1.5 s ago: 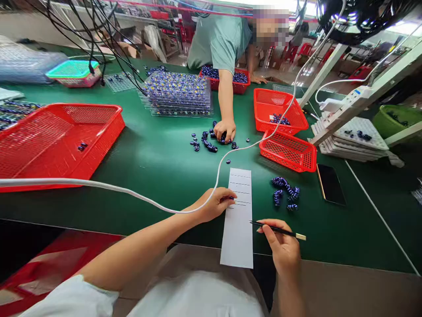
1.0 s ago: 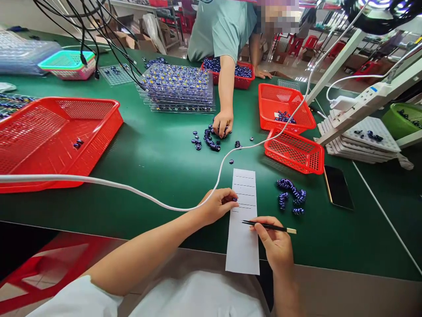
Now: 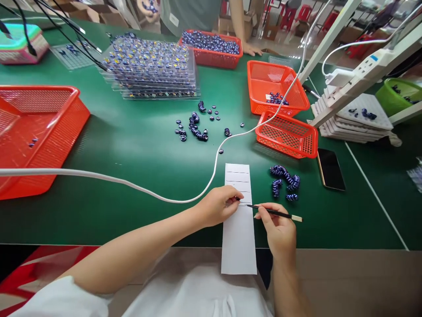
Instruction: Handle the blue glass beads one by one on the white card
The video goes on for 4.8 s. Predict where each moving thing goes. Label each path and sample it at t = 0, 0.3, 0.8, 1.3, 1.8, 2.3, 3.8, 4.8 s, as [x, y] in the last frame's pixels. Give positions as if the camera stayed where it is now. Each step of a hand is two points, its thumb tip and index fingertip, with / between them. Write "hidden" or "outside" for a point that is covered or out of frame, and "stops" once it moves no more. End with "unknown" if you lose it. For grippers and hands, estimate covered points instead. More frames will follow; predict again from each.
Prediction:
blue glass bead: [235, 199] [233, 199] [235, 200] [239, 208] [238, 210] [239, 210] stops
left hand: [237, 202]/[244, 200] [234, 200]/[243, 198] [233, 201]/[245, 199] [239, 209]/[245, 207] [239, 211]/[244, 208] [240, 213]/[243, 208] [244, 212]/[245, 207] [243, 212]/[246, 208]

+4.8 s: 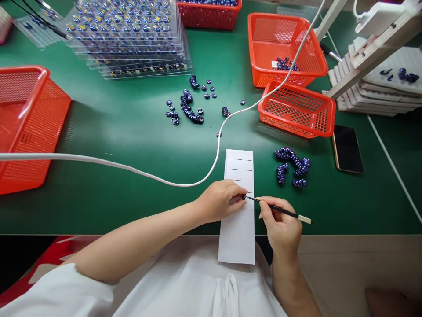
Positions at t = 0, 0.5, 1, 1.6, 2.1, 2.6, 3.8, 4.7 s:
black tweezers with a pale end: [280, 209] [282, 215] [279, 212] [290, 219] [320, 229] [319, 227] [274, 197] [290, 208]
blue glass bead: [243, 196] [243, 196] [244, 196] [225, 168] [210, 147] stops
blue glass bead: hidden hidden hidden hidden hidden [276, 175] [229, 192] [233, 188]
left hand: [245, 200]/[247, 195] [244, 200]/[246, 195] [244, 200]/[246, 195] [219, 175]/[225, 168] [278, 189]/[279, 180] [270, 181]/[277, 178] [226, 198]/[239, 195] [246, 195]/[247, 192]
right hand: [263, 203]/[262, 200] [264, 208]/[265, 205] [262, 205]/[261, 203] [272, 212]/[273, 209] [309, 217]/[311, 219] [307, 215]/[307, 216] [257, 192]/[259, 194] [277, 200]/[277, 200]

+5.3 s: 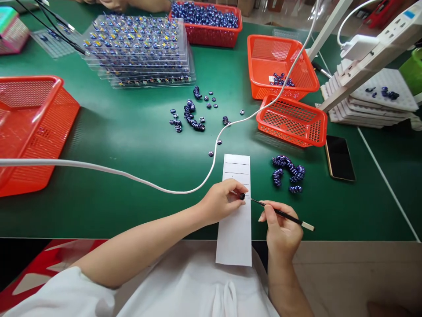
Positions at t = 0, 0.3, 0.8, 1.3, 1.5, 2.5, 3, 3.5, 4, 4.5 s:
black tweezers with a pale end: [283, 213] [280, 214] [277, 213] [274, 219] [267, 224] [276, 217] [283, 222] [313, 233] [313, 230] [310, 228]
blue glass bead: [242, 195] [242, 197] [243, 197] [242, 198] [242, 197] [242, 197] [232, 185] [186, 144] stops
left hand: [243, 203]/[246, 194] [242, 202]/[246, 195] [243, 202]/[247, 195] [242, 200]/[246, 195] [240, 199]/[247, 195] [240, 200]/[246, 195] [228, 188]/[239, 180] [272, 192]/[279, 187] [269, 190]/[272, 191] [267, 196]/[280, 194]
right hand: [267, 205]/[269, 204] [264, 206]/[264, 204] [261, 206]/[261, 203] [257, 212]/[256, 208] [254, 216]/[250, 213] [260, 210]/[259, 206] [263, 212]/[263, 208] [302, 220]/[304, 221] [303, 219]/[305, 219] [301, 217]/[302, 218]

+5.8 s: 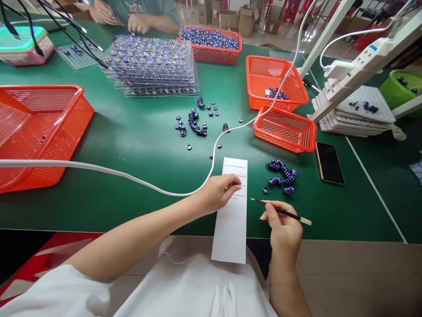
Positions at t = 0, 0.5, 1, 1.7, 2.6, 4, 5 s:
black tweezers with a pale end: [282, 210] [266, 202] [265, 202] [267, 201] [283, 210] [273, 214] [272, 218]
blue glass bead: [234, 185] [224, 198] [225, 197] [225, 197] [242, 194] [240, 200] [240, 200]
left hand: [239, 187]/[240, 189] [223, 203]/[234, 199] [225, 203]/[233, 200] [224, 203]/[233, 199] [244, 198]/[250, 194] [243, 203]/[243, 198] [242, 203]/[242, 200]
right hand: [268, 205]/[269, 203] [251, 198]/[254, 200] [251, 197]/[254, 199] [253, 197]/[255, 199] [273, 204]/[275, 206] [259, 207]/[260, 206] [255, 211]/[258, 208]

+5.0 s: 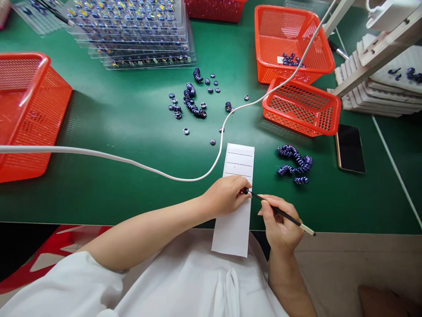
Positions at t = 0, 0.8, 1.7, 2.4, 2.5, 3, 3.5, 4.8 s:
black tweezers with a pale end: [282, 213] [312, 218] [321, 223] [273, 194] [272, 194] [273, 195] [271, 194] [294, 203]
blue glass bead: [245, 190] hidden [173, 139] stops
blue glass bead: hidden hidden [284, 176] [223, 184] [223, 185] [224, 185] [224, 186] [238, 180]
left hand: [248, 194]/[248, 191] [214, 160]/[218, 145] [283, 179]/[280, 177] [221, 192]/[234, 191] [222, 192]/[235, 191] [224, 192]/[235, 191] [224, 194]/[235, 190] [247, 187]/[247, 183]
right hand: [263, 205]/[266, 202] [297, 207]/[300, 210] [307, 207]/[311, 213] [256, 189]/[258, 190] [255, 188]/[257, 189] [256, 190]/[258, 190] [255, 190]/[258, 190] [282, 194]/[284, 195]

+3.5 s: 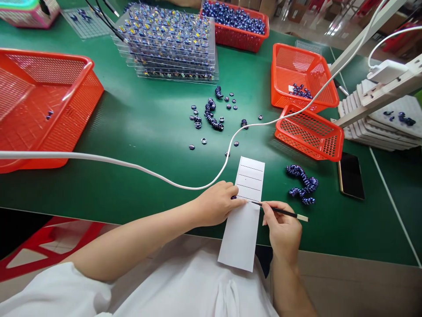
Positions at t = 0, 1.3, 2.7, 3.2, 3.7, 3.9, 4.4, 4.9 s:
black tweezers with a pale end: [280, 210] [302, 222] [294, 223] [292, 224] stops
blue glass bead: [234, 197] [250, 194] [255, 201] stops
left hand: [234, 205]/[245, 203] [258, 201]/[258, 197] [256, 207]/[258, 198] stops
right hand: [266, 204]/[267, 205] [292, 211]/[292, 213] [277, 213]/[277, 212] [276, 213]/[276, 211] stops

